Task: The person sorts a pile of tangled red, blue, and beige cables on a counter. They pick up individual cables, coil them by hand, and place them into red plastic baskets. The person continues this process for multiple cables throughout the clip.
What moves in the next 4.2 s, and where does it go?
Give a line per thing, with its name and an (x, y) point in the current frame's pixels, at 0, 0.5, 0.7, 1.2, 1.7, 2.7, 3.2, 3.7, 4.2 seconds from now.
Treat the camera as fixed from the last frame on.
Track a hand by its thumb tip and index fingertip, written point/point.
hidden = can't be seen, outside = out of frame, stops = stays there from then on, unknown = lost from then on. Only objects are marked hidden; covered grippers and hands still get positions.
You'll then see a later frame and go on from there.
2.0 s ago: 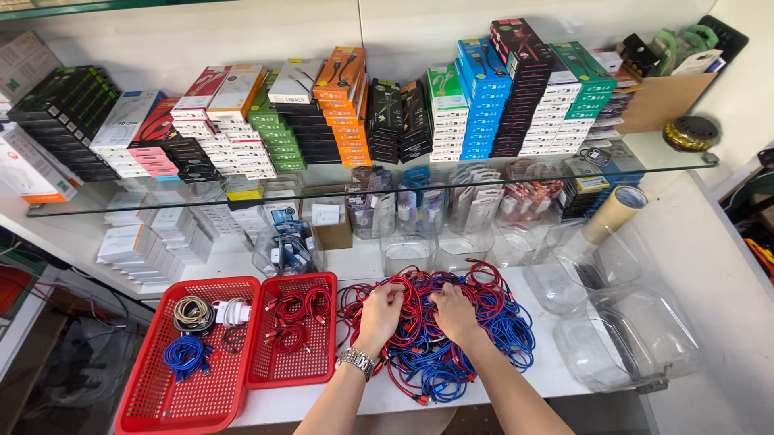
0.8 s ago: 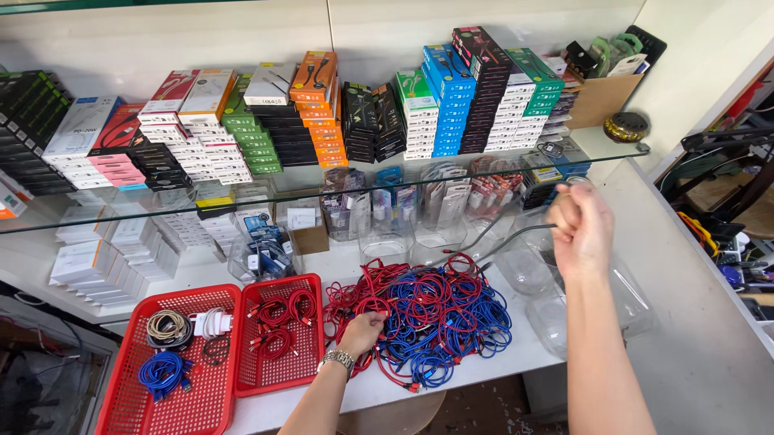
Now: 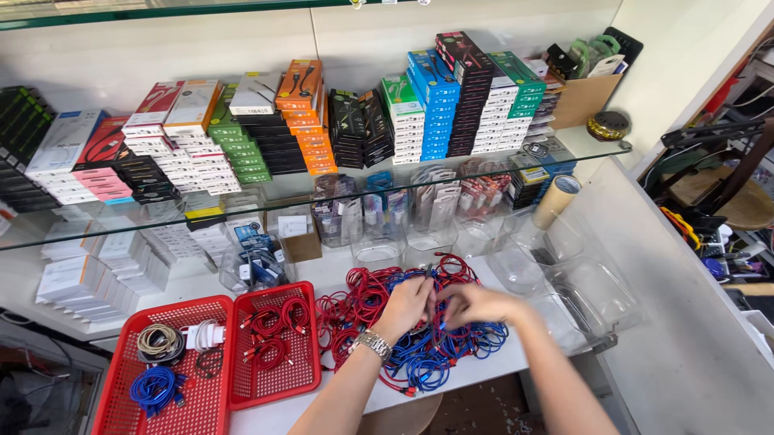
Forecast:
black cable: (433, 296) (443, 269) (406, 269) (384, 249) (344, 266) (377, 271) (384, 274) (356, 258) (375, 276)
left hand: (431, 281)/(432, 302) (421, 290)/(428, 300) (366, 259)/(381, 266) (345, 238)/(352, 256) (345, 254)/(354, 263) (364, 265)/(379, 274) (377, 272)/(384, 292) (367, 253)/(366, 259) (360, 266)/(371, 279)
right hand: (449, 320)/(440, 303) (433, 244)/(427, 262) (455, 284)/(465, 286) (432, 264)/(428, 270) (364, 315)/(360, 330) (391, 276)/(384, 281) (416, 252)/(409, 263) (383, 315)/(371, 323) (389, 289)/(382, 295)

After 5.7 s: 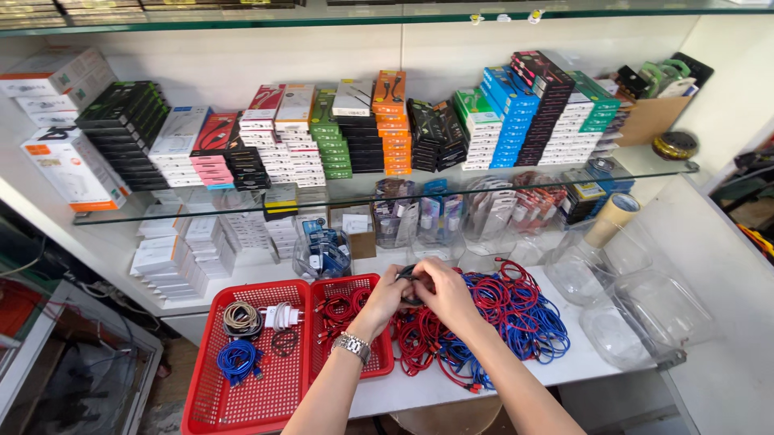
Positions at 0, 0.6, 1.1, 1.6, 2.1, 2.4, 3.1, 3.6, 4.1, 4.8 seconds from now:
black cable: (408, 279) (384, 293) (315, 321) (283, 342) (283, 346) stops
left hand: (408, 282)/(413, 278) (386, 281)/(379, 282) (301, 329)/(296, 323) (269, 351)/(267, 349) (272, 348)/(267, 355) (302, 303)/(299, 309) (414, 294)/(410, 294) (426, 308)/(429, 303) (428, 322)/(428, 314) (429, 271)/(427, 260)
right hand: (416, 287)/(419, 275) (403, 283)/(393, 283) (323, 310)/(320, 306) (288, 327)/(287, 324) (291, 327)/(287, 321) (314, 296)/(316, 293) (441, 320)/(440, 314) (475, 308)/(473, 301) (444, 283)/(448, 274) (519, 207)/(502, 209)

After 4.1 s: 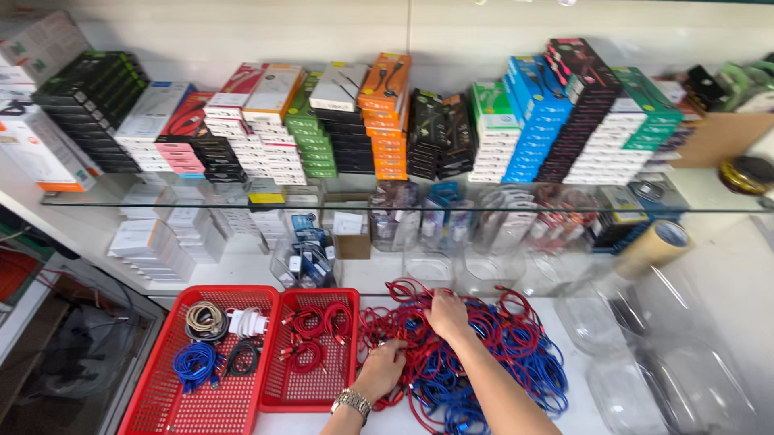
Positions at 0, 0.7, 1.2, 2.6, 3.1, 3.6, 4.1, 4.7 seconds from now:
red cable: hidden (451, 253) (431, 327) (418, 329) (378, 308) (435, 322) (366, 287) (410, 311)
left hand: (401, 354)/(403, 343) (404, 300)/(406, 285) (434, 331)/(438, 320) (388, 324)/(393, 330) (356, 303)/(369, 307) (417, 338)/(421, 332) (362, 292)/(372, 291) (419, 302)/(426, 305)
right hand: (428, 306)/(435, 297) (510, 249)/(489, 247) (453, 338)/(452, 328) (464, 347)/(457, 345) (468, 386)/(469, 401) (478, 321)/(468, 321) (442, 360)/(439, 363) (426, 332)/(425, 321)

